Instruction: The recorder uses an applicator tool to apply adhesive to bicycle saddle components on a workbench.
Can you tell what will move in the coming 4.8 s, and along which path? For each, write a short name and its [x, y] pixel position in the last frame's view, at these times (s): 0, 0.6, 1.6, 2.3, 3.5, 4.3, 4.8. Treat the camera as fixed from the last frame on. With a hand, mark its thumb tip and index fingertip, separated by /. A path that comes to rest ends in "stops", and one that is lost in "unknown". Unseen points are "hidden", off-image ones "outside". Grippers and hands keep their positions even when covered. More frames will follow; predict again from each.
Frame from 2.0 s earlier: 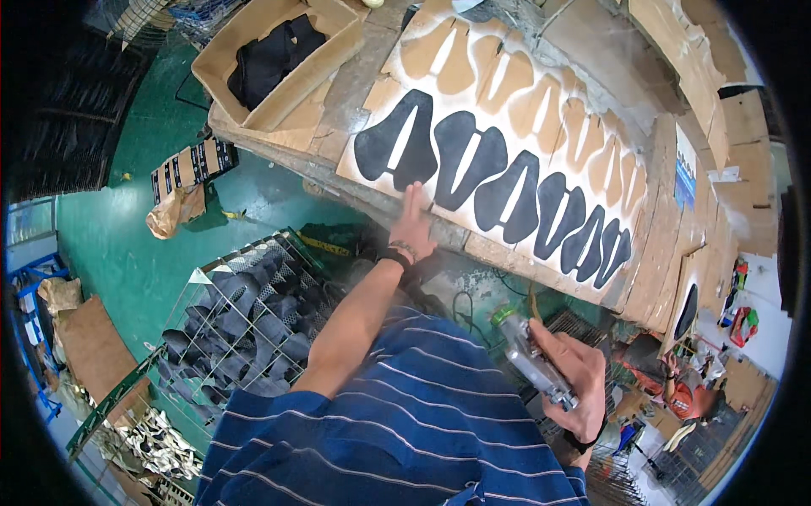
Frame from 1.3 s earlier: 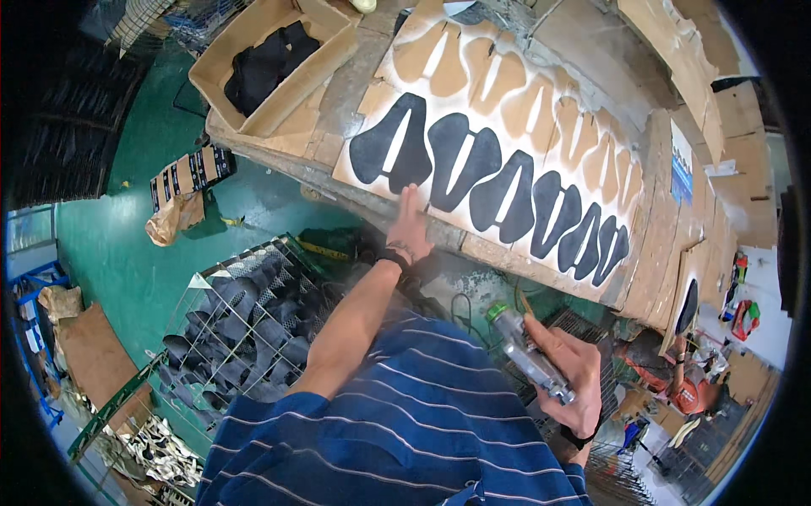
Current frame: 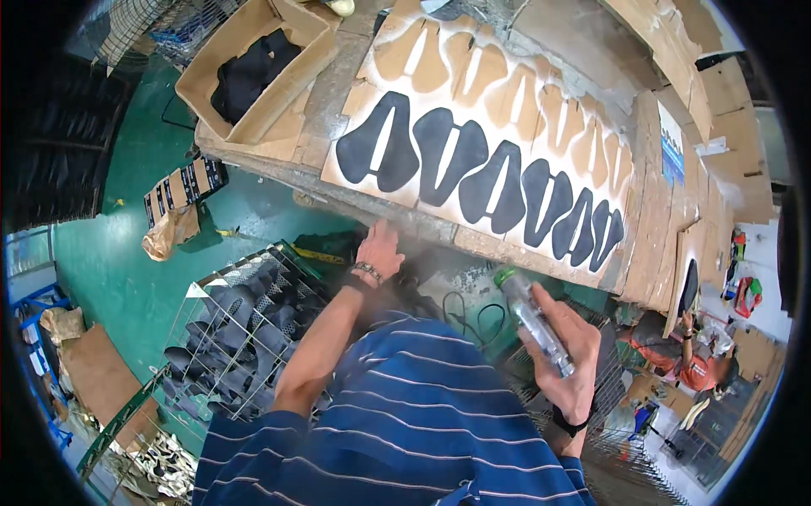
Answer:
silver spray gun with green nozzle: [533, 321] [541, 342] [532, 355] [541, 342] [550, 322] [525, 341] [566, 337]
left hand: [401, 259]/[393, 235] [364, 269]/[352, 259] [339, 286]/[332, 289] [343, 286]/[333, 285] [344, 283]/[335, 285] [342, 283]/[336, 284] [349, 294]/[339, 294]
right hand: [530, 343]/[535, 288] [543, 366]/[541, 309] [537, 380]/[538, 321] [540, 367]/[545, 313] [539, 342]/[552, 291] [535, 356]/[529, 302] [561, 355]/[570, 311]

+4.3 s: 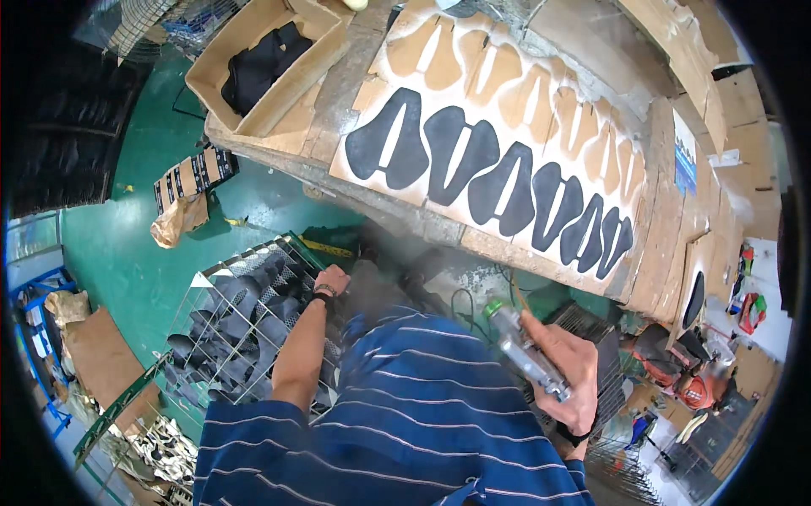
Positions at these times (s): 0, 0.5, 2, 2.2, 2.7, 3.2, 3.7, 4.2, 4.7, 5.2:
silver spray gun with green nozzle: [522, 348] [564, 347] [510, 266] [499, 263] [492, 262] [484, 255] [489, 256] [488, 255] [497, 261] [489, 260]
left hand: [350, 276]/[343, 277] [356, 287]/[346, 286] [311, 174]/[309, 172] [285, 125]/[283, 121] [280, 81]/[271, 70] [275, 85]/[264, 73] [282, 79]/[269, 76] [265, 74]/[261, 76] [283, 91]/[270, 97] [249, 69]/[250, 79]
right hand: [532, 363]/[530, 310] [558, 365]/[570, 321] [509, 283]/[514, 257] [500, 272]/[501, 255] [491, 264]/[494, 267] [483, 261]/[486, 265] [486, 265]/[492, 265] [488, 262]/[492, 262] [495, 269]/[501, 267] [493, 262]/[495, 263]

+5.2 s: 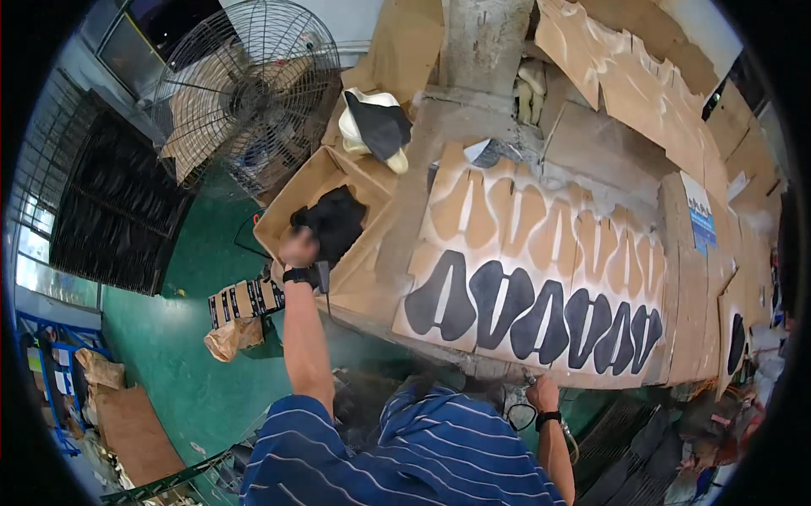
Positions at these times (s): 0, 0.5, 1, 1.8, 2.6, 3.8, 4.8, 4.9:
black slotted saddle cover piece: [323, 228] [340, 198] [466, 148] [471, 208] [476, 205] [473, 205] stops
left hand: [303, 224]/[304, 233] [324, 174]/[310, 162] [445, 131]/[427, 119] [447, 206]/[446, 208] [394, 182]/[397, 178] [429, 230]/[440, 218] [437, 224]/[448, 213] [451, 230]/[460, 217]

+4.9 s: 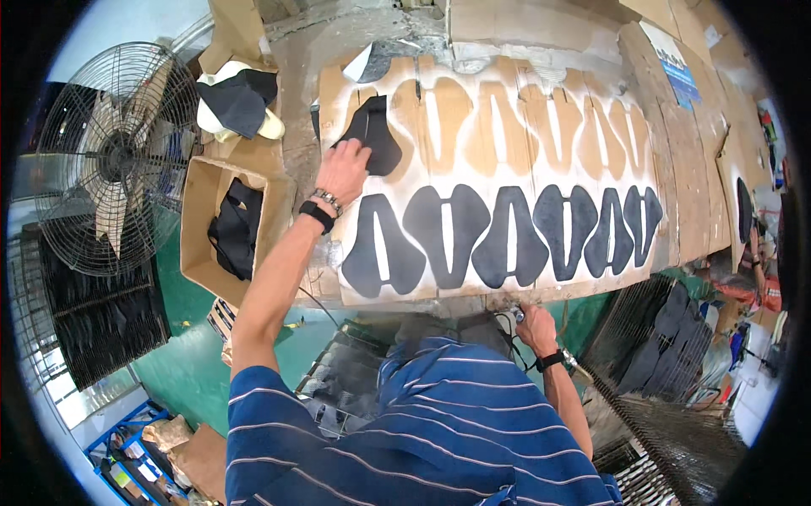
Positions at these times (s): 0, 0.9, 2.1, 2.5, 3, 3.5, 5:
silver spray gun with green nozzle: [518, 315] [517, 316] [520, 319] [520, 319] [520, 312] [524, 306] [511, 360]
left hand: [361, 172]/[365, 154] [342, 127]/[346, 119] [347, 103]/[344, 97] [358, 179]/[356, 159] [343, 174]/[328, 164] [348, 172]/[335, 158] [395, 186]/[388, 158]
right hand: [524, 318]/[523, 314] [523, 321]/[522, 312] [524, 326]/[524, 317] [526, 326]/[523, 315] [523, 320]/[523, 312] [526, 313]/[526, 305] [502, 372]/[507, 344]

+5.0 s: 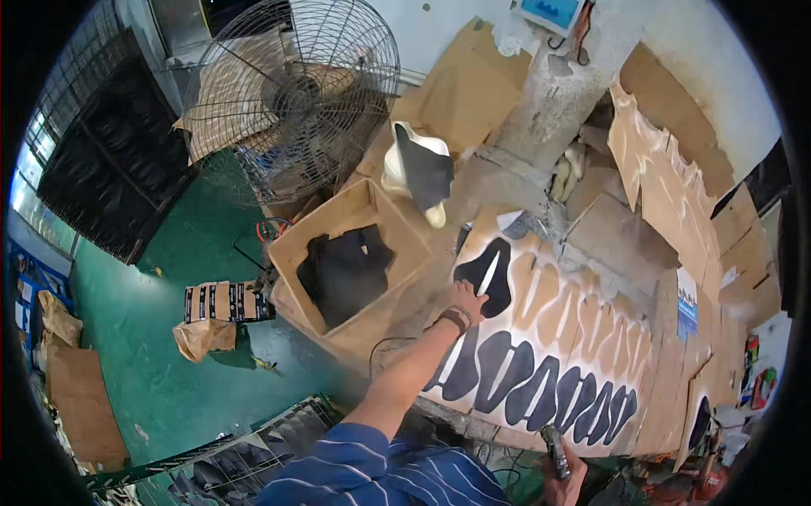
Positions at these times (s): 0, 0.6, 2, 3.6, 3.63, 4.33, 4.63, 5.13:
silver spray gun with green nozzle: [556, 452] [588, 433] [599, 401] [584, 394] [585, 393] [576, 401] [578, 409] [589, 408]
right hand: [548, 459]/[555, 442] [580, 449]/[596, 411] [592, 416]/[606, 379] [574, 411]/[585, 371] [576, 410]/[586, 370] [571, 422]/[579, 381] [572, 428]/[582, 387] [584, 422]/[593, 384]

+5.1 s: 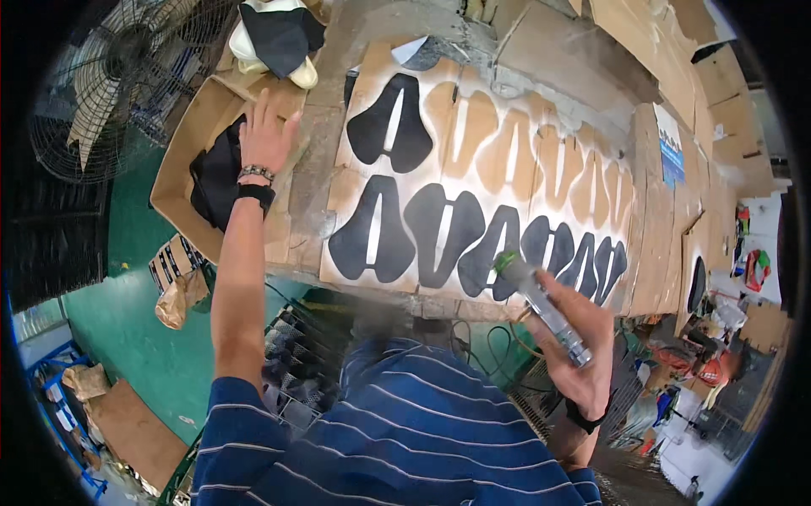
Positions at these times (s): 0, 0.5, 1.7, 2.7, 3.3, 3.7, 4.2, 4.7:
silver spray gun with green nozzle: [542, 307] [522, 281] [542, 311] [530, 316] [522, 313] [542, 284] [547, 262] [530, 309]
right hand: [538, 326]/[544, 269] [511, 311]/[518, 249] [525, 331]/[542, 277] [530, 332]/[534, 277] [515, 334]/[518, 284] [535, 314]/[537, 250] [535, 281]/[552, 226] [523, 328]/[530, 280]

